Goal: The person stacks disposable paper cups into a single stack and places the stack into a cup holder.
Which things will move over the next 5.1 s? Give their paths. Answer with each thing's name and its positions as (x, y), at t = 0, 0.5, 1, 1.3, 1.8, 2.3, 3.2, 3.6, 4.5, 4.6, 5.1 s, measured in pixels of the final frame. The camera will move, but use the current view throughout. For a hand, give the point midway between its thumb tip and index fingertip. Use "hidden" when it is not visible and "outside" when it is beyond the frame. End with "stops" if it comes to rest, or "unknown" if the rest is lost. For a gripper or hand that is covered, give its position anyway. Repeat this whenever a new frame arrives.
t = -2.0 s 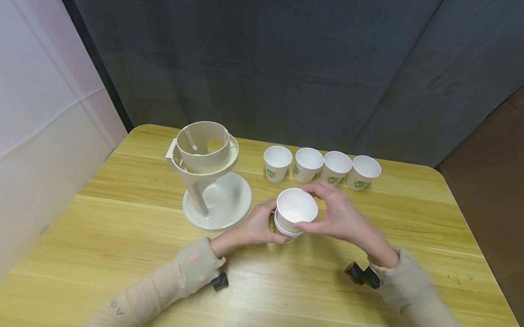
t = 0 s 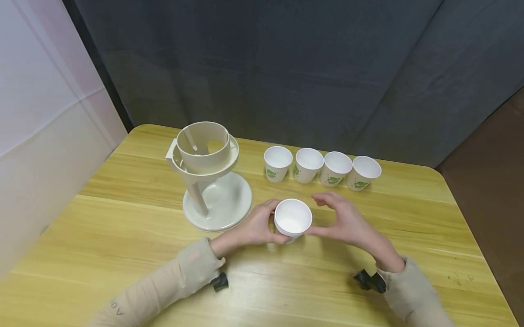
white paper cup with green print: (364, 173) (364, 173) (364, 173) (364, 173) (364, 172) (364, 172) (363, 172) (366, 177) (365, 197) (364, 198) (357, 208)
right hand: (298, 214) (332, 200) (353, 187) (360, 178) (359, 170) (356, 169) (355, 169) (357, 174) (358, 194) (357, 196) (350, 206)

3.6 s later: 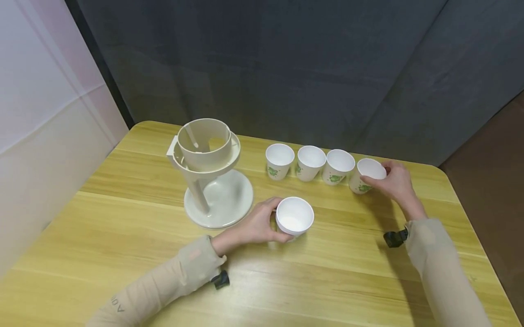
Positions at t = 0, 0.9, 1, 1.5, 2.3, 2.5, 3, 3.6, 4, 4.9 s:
white paper cup with green print: (368, 175) (368, 196) (367, 197) (360, 207) (344, 217) (339, 217) (332, 217) (338, 196) (326, 190) (297, 210)
right hand: (359, 172) (360, 192) (359, 195) (353, 205) (337, 216) (331, 216) (324, 215) (331, 197) (318, 193) (287, 210)

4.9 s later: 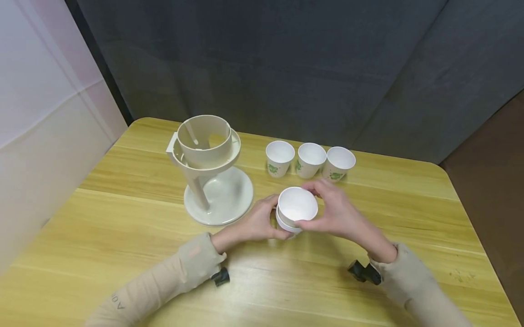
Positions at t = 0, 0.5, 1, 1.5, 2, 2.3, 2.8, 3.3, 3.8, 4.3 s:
right hand: (287, 207) (285, 211) (285, 212) (289, 210) (322, 190) (333, 184) (341, 170) (332, 163) (329, 162) unknown

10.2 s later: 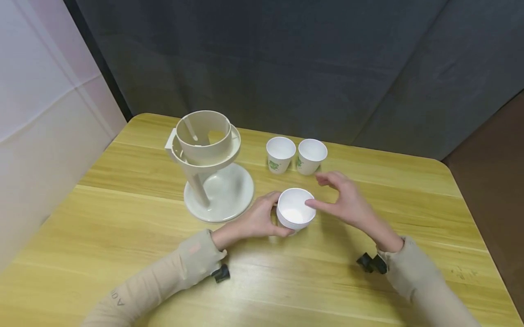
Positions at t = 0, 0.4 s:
right hand: (300, 190) (313, 162)

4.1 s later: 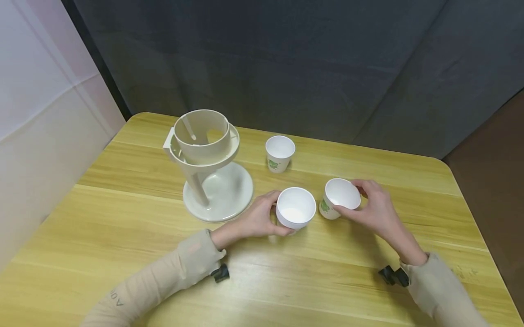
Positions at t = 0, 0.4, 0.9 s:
white paper cup with green print: (339, 198) (338, 209) (345, 195)

